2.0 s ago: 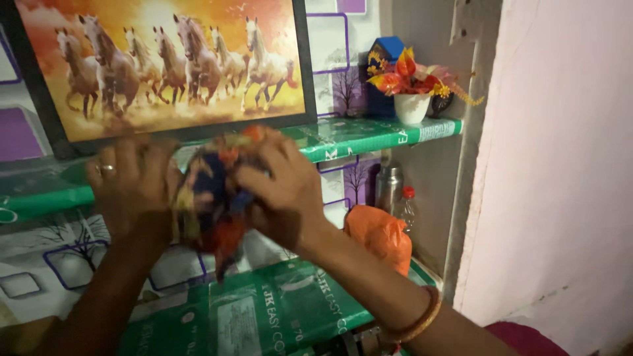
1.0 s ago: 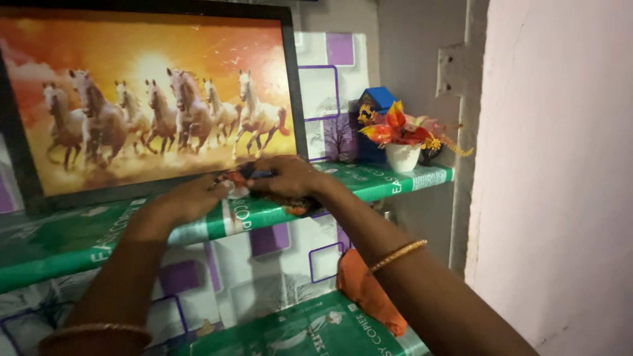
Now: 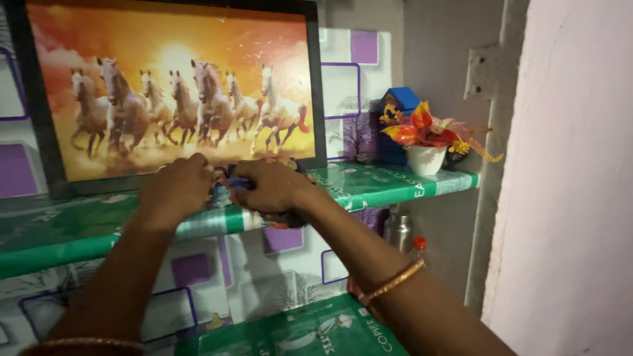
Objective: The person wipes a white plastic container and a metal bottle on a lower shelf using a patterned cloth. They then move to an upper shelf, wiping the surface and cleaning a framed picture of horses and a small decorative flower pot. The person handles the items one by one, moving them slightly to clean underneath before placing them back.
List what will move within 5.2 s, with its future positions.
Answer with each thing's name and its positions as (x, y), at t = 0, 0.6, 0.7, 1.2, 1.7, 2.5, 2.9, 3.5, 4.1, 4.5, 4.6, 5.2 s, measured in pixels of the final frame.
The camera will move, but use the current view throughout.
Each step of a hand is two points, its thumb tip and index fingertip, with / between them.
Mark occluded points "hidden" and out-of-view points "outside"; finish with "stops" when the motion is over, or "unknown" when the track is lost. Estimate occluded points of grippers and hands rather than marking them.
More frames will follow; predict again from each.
dark floral cloth: (237, 188) (89, 204) outside outside outside outside outside outside outside stops
left hand: (209, 173)/(201, 175) (33, 224)/(32, 225) (15, 229)/(23, 227) outside outside outside outside outside outside outside outside outside
right hand: (237, 200)/(237, 183) (109, 225)/(120, 205) (60, 234)/(75, 222) (12, 248)/(6, 217) outside outside outside outside outside outside outside outside

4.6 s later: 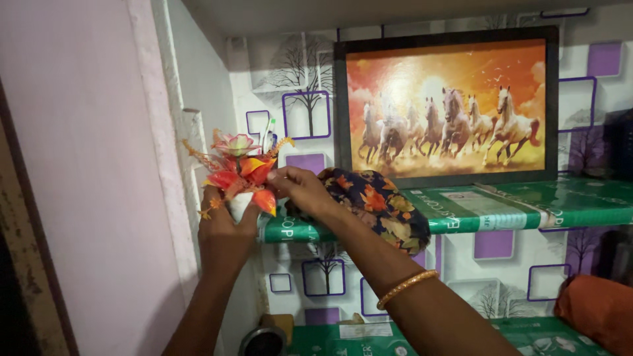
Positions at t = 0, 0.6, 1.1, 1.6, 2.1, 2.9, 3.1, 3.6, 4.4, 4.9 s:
dark floral cloth: (376, 208) (376, 208) (376, 208) (386, 207) (393, 211) (385, 195) (385, 198) (386, 198) (388, 200) (416, 199)
dark toothbrush holder: (267, 151) (267, 151) (267, 151) (267, 151) (267, 151) (265, 155) (263, 155) (266, 153) (263, 169) (263, 169)
left hand: (256, 203)/(224, 186) (238, 202)/(220, 187) (224, 199)/(226, 211) (225, 186)/(225, 192) (327, 193)/(329, 182) (284, 161)/(282, 160) (282, 163)/(282, 161) (278, 159)/(279, 153) (306, 156)/(303, 147) (345, 158)/(329, 151)
right hand: (274, 178)/(269, 180) (268, 199)/(266, 185) (277, 203)/(267, 194) (300, 189)/(312, 161) (347, 204)/(350, 180) (348, 197)/(352, 170) (348, 197)/(354, 172) (346, 201)/(350, 172) (350, 200)/(350, 173) (374, 202)/(369, 187)

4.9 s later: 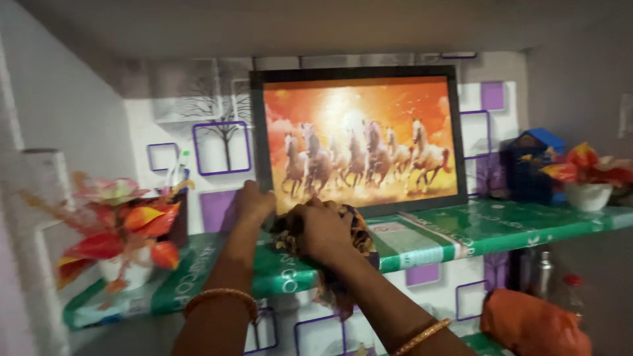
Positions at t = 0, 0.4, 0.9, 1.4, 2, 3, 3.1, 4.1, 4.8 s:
dark floral cloth: (341, 242) (380, 243) (458, 219) (471, 210) (475, 209) (487, 208) (487, 209) (490, 206) (457, 211)
left hand: (272, 192)/(254, 185) (270, 197)/(260, 185) (256, 195)/(250, 182) (263, 191)/(258, 191) (254, 195)/(244, 193) (271, 190)/(250, 192) (271, 192)/(250, 194) (278, 198)/(246, 190) (322, 193)/(312, 168)
right hand: (300, 245)/(294, 228) (342, 200)/(362, 221) (431, 197)/(441, 190) (447, 192)/(453, 188) (458, 183)/(457, 177) (462, 167)/(469, 174) (462, 167)/(470, 177) (451, 183)/(471, 182) (440, 172)/(444, 160)

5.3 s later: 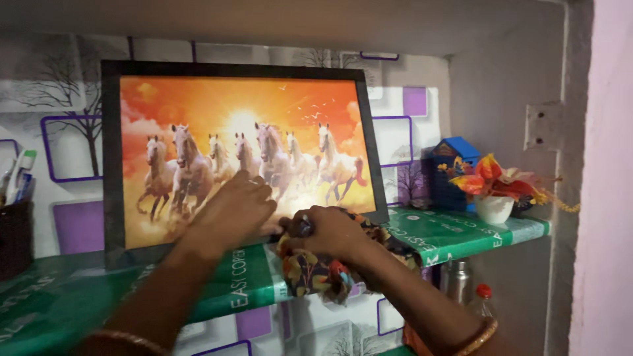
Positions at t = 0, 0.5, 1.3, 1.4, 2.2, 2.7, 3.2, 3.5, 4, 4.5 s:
dark floral cloth: (331, 259) (355, 251) (354, 248) (358, 241) (395, 233) (408, 231) (413, 227) (411, 226) (408, 230) (407, 229)
white flower pot with orange leaves: (494, 193) (494, 193) (494, 193) (494, 193) (494, 193) (488, 193) (484, 193) (495, 177) (472, 192) (474, 194)
left hand: (274, 232)/(262, 212) (286, 240)/(269, 226) (338, 222)/(316, 193) (360, 234)/(330, 186) (401, 216)/(408, 199) (419, 211)/(421, 196) (456, 218)/(433, 209) (447, 218)/(434, 207) (447, 221)/(432, 209) (442, 222)/(432, 207)
right hand: (289, 246)/(297, 232) (319, 235)/(325, 221) (329, 211)/(331, 206) (339, 198)/(339, 197) (442, 219)/(460, 199) (470, 221)/(498, 208) (469, 216)/(490, 220) (479, 199)/(500, 196) (465, 216)/(485, 202) (496, 216)/(501, 215)

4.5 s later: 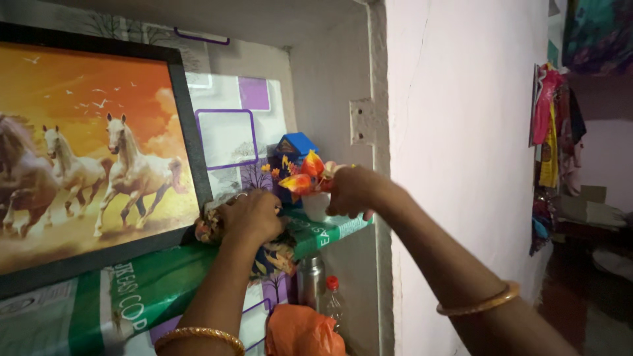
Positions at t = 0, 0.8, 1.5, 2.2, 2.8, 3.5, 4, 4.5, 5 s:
left hand: (287, 224)/(278, 209) (272, 213)/(275, 204) stops
right hand: (333, 211)/(339, 209) (302, 144)/(313, 126) (298, 154)/(316, 145) (295, 156)/(316, 149) (290, 154)/(308, 145) (300, 152)/(318, 143) (301, 152)/(317, 147) stops

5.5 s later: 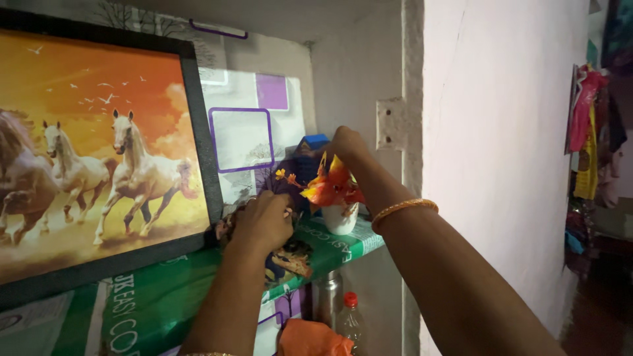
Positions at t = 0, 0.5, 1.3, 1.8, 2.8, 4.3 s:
dark floral cloth: (269, 243) (267, 247) (262, 241) (260, 242) (260, 241) (294, 298)
white flower pot with orange leaves: (337, 199) (337, 199) (330, 195) (337, 200) (343, 195) (363, 212)
left hand: (290, 216)/(290, 207) (286, 218)/(286, 207) (283, 213)/(286, 202) (284, 213)/(286, 199) (283, 212)/(285, 205) (335, 230)/(322, 231)
right hand: (316, 155)/(337, 151) (310, 129)/(323, 116) (334, 220)/(337, 203) (325, 227)/(367, 176) (333, 213)/(372, 178) (338, 281)/(349, 267)

